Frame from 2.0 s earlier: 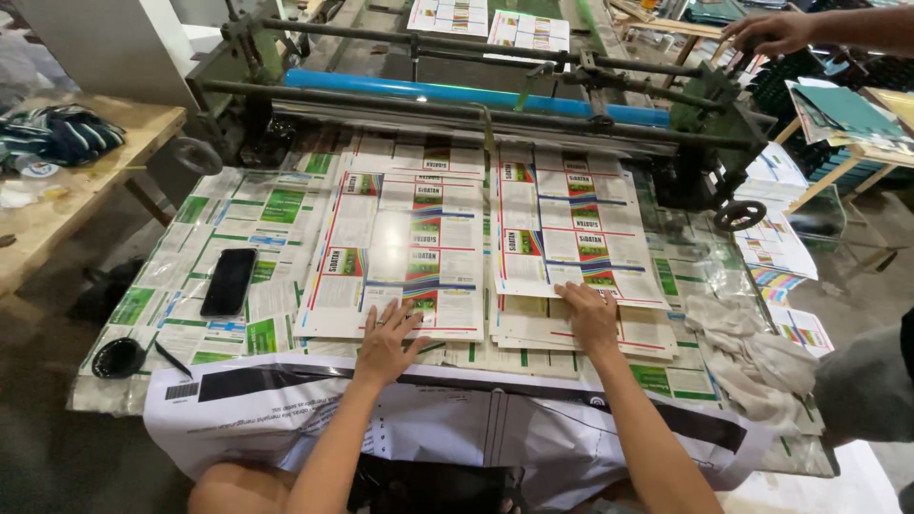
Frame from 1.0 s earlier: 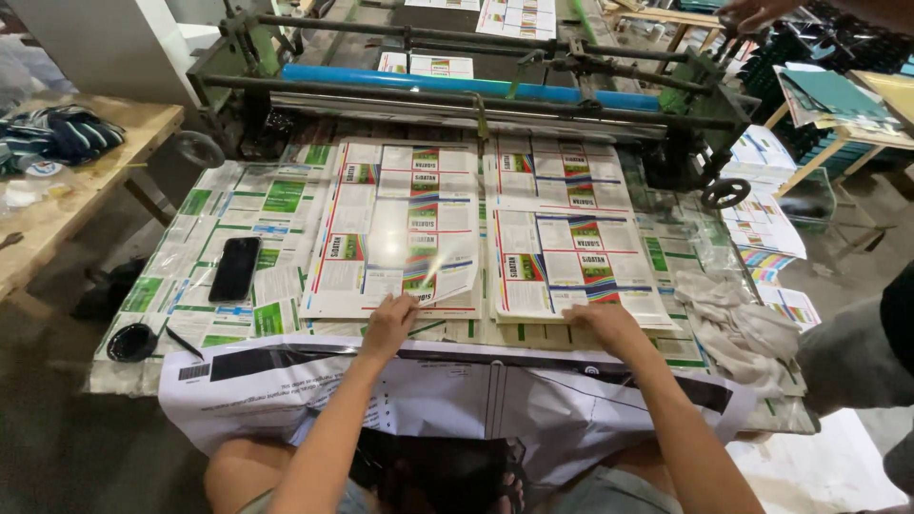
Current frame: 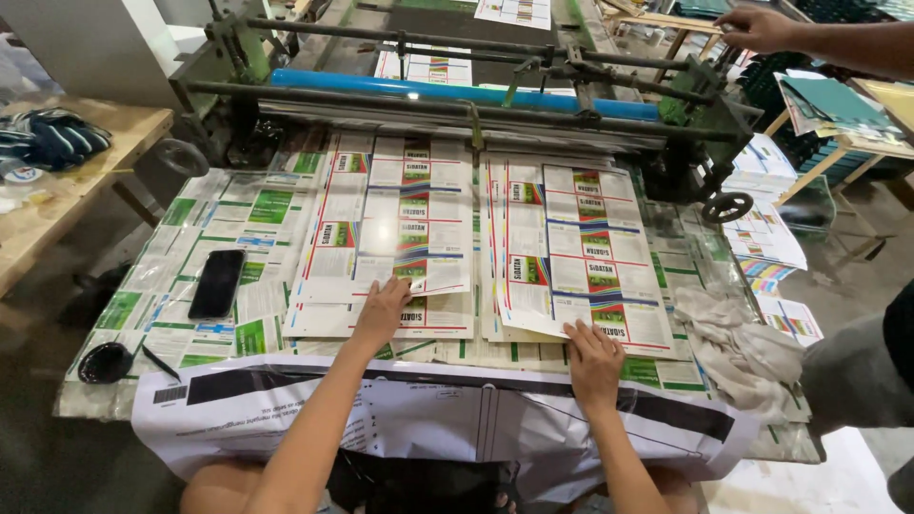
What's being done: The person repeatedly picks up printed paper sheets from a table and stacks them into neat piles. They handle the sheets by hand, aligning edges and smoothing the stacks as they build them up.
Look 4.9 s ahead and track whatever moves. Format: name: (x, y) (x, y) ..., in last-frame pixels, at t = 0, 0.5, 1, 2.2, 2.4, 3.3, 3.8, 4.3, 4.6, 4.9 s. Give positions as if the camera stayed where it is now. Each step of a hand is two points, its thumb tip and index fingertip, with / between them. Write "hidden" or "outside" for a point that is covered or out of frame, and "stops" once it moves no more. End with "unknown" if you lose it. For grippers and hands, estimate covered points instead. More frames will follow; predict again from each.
printed label sheet: (393, 211) (397, 197) (399, 180) hidden hidden hidden hidden hidden hidden hidden
printed label sheet: (574, 246) (572, 240) (573, 244) (563, 216) (562, 212) (554, 188) hidden hidden hidden hidden
printed label sheet: hidden hidden (385, 279) (395, 235) (390, 237) (389, 236) (392, 239) (388, 232) (393, 235) (395, 216)
printed label sheet: hidden hidden hidden hidden hidden (563, 273) (565, 256) (587, 251) (580, 245) (591, 245)
left hand: (407, 296)/(408, 283) (413, 277)/(414, 265) (421, 317)/(418, 300) (403, 336)/(403, 321) (400, 337)/(400, 324) (396, 316)/(391, 313) (395, 309)/(382, 309) (390, 318)/(391, 313) (390, 322)/(393, 311) (398, 302)/(399, 295)
right hand: (570, 343)/(568, 325) (567, 339)/(565, 320) (573, 341)/(567, 321) (557, 298)/(552, 283) (554, 286)/(549, 272) (568, 328)/(567, 326) (566, 343)/(574, 339) (583, 331)/(574, 316) (568, 344)/(562, 322) (566, 340)/(564, 318)

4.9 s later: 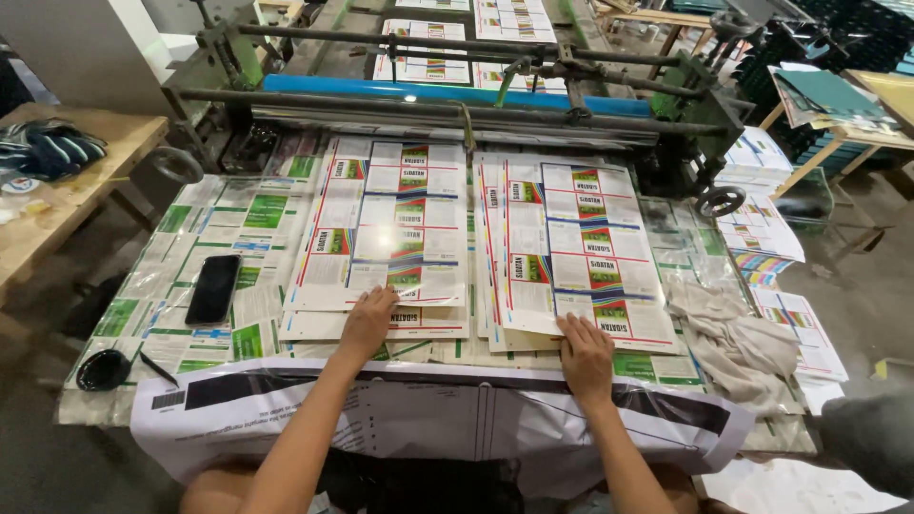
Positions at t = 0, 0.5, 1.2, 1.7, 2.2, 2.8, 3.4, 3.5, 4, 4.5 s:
printed label sheet: (388, 218) (393, 197) (392, 171) hidden hidden hidden hidden hidden hidden hidden
printed label sheet: (583, 246) (581, 234) (570, 261) (571, 243) (560, 214) (525, 195) (525, 195) hidden hidden hidden
printed label sheet: hidden hidden (383, 274) (390, 251) (388, 236) (361, 247) (366, 251) (368, 251) (372, 249) (394, 223)
printed label sheet: hidden hidden hidden hidden hidden (565, 286) (566, 261) (558, 258) (563, 253) (571, 243)
left hand: (394, 306)/(395, 298) (399, 272)/(401, 263) (406, 345)/(400, 321) (392, 341)/(399, 325) (391, 333)/(391, 317) (384, 337)/(386, 322) (388, 338)/(391, 326) (386, 338)/(391, 322) (378, 330)/(384, 315) (390, 310)/(395, 297)
right hand: (564, 340)/(561, 318) (563, 337)/(557, 317) (572, 331)/(561, 310) (556, 328)/(551, 308) (553, 294)/(547, 275) (535, 365)/(531, 307) (556, 334)/(557, 331) (557, 334)/(556, 327) (559, 332)/(553, 318) (560, 339)/(556, 319)

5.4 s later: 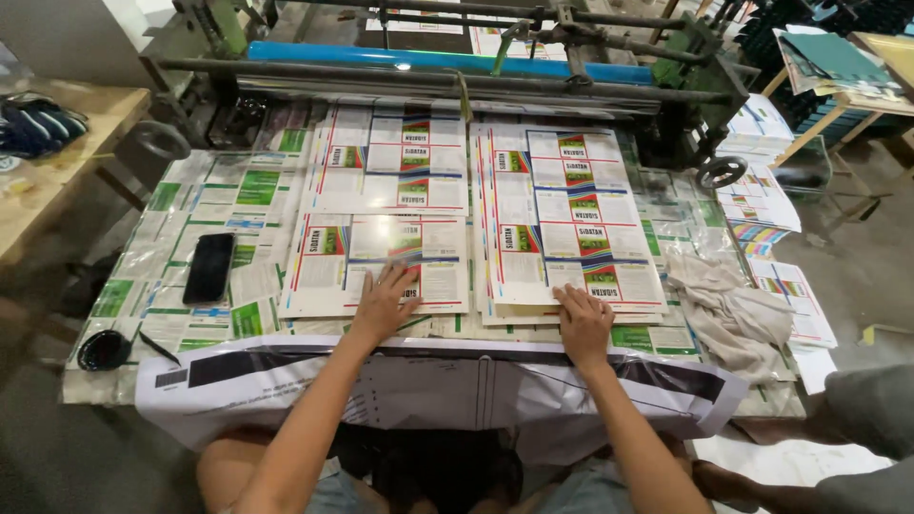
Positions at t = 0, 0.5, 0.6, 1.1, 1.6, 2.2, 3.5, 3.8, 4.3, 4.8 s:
printed label sheet: (571, 214) (565, 226) (565, 221) (557, 191) (551, 172) (547, 147) hidden hidden hidden hidden
printed label sheet: (378, 260) (378, 260) (382, 241) (381, 213) (376, 207) (372, 214) (384, 191) (390, 187) (391, 168) (389, 153)
printed label sheet: hidden hidden hidden hidden hidden (564, 248) (563, 219) stops
left hand: (416, 301)/(409, 274) (406, 320)/(401, 298) (406, 320)/(402, 299) (403, 309)/(400, 292) (390, 310)/(393, 298) (391, 309)/(395, 298) (391, 280)/(392, 269) (397, 271)/(398, 260) (404, 246)/(404, 235) (397, 321)/(390, 291)
right hand: (564, 307)/(559, 287) (555, 322)/(548, 303) (555, 314)/(549, 295) (552, 274)/(545, 258) (543, 252)/(539, 231) (557, 321)/(543, 289) (564, 317)/(559, 301) (563, 315)/(558, 299) (563, 312)/(558, 294) (573, 293)/(571, 273)

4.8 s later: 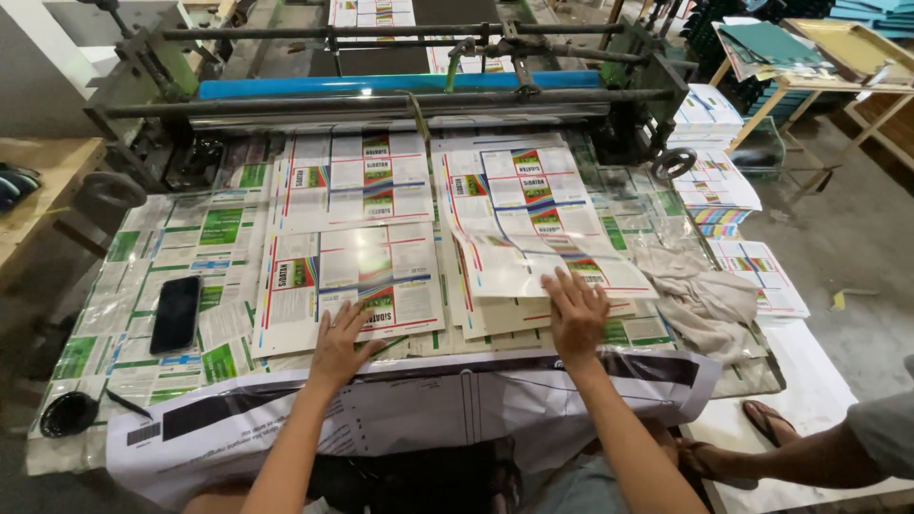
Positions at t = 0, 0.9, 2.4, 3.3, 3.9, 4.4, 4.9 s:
printed label sheet: (536, 221) (530, 193) hidden hidden hidden hidden hidden
printed label sheet: (353, 278) (353, 237) (354, 238) (355, 196) (351, 173) (351, 173) hidden
printed label sheet: hidden hidden (540, 229) (535, 218) (531, 211) (532, 213) (524, 208)
printed label sheet: hidden hidden hidden hidden (344, 284) (348, 263) (351, 236)
left hand: (381, 340)/(371, 311) (370, 338)/(377, 323) (373, 321)/(380, 309) (385, 274)/(389, 261) (396, 343)/(383, 305) (389, 340)/(382, 315) (390, 332)/(384, 308)
right hand: (552, 295)/(548, 275) (538, 270)/(526, 256) (552, 323)/(546, 312) (554, 315)/(549, 299) (558, 287)/(554, 279) (540, 307)/(532, 295) (536, 298)/(519, 282)

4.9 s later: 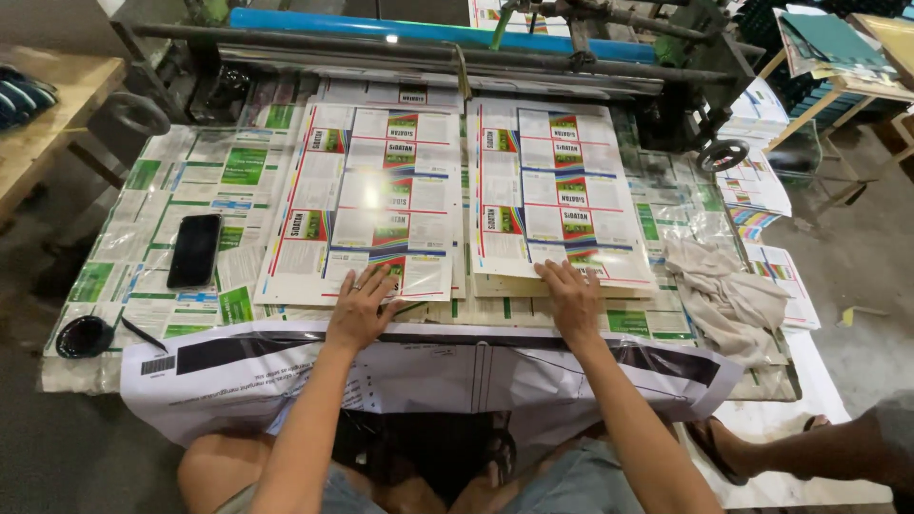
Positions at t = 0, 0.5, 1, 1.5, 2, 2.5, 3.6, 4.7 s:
printed label sheet: (557, 188) (553, 170) (553, 151) (551, 132) hidden hidden hidden hidden
printed label sheet: (368, 197) (365, 198) (366, 195) (365, 203) (368, 195) (377, 176) (380, 134) hidden
printed label sheet: hidden hidden hidden (563, 228) (565, 208) (570, 202) (571, 195) (569, 182)
printed label sheet: hidden hidden hidden hidden hidden hidden (366, 242) (380, 196)
left hand: (399, 302)/(395, 276) (397, 304)/(390, 279) (396, 303)/(390, 278) (389, 300)/(390, 283) (390, 295)/(394, 275) (396, 267)/(400, 249) (410, 236)/(407, 214) (396, 298)/(398, 277)
right hand: (552, 284)/(538, 266) (547, 257)/(537, 239) (536, 254)/(536, 223) (563, 285)/(550, 273) (570, 305)/(562, 289) (568, 302)/(563, 284) (568, 299)/(563, 276) (557, 275)/(553, 258)

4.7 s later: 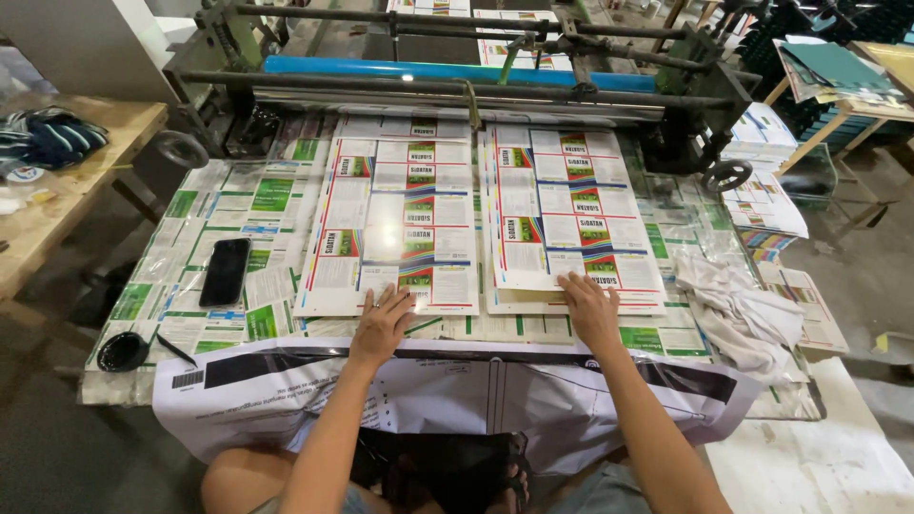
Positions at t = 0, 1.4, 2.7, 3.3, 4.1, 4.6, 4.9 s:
printed label sheet: (571, 204) (566, 164) hidden hidden hidden hidden hidden
printed label sheet: (396, 221) (404, 222) (397, 215) (398, 195) (403, 157) (399, 138) (399, 138)
printed label sheet: hidden (575, 250) (567, 216) stops
left hand: (411, 316)/(412, 297) (403, 300)/(407, 294) (407, 311)/(404, 303) (413, 282)/(418, 268) (429, 252)/(429, 232) (424, 313)/(417, 289) (422, 307)/(418, 285)
right hand: (565, 294)/(560, 277) (566, 305)/(555, 288) (577, 311)/(567, 285) (570, 305)/(564, 289) stops

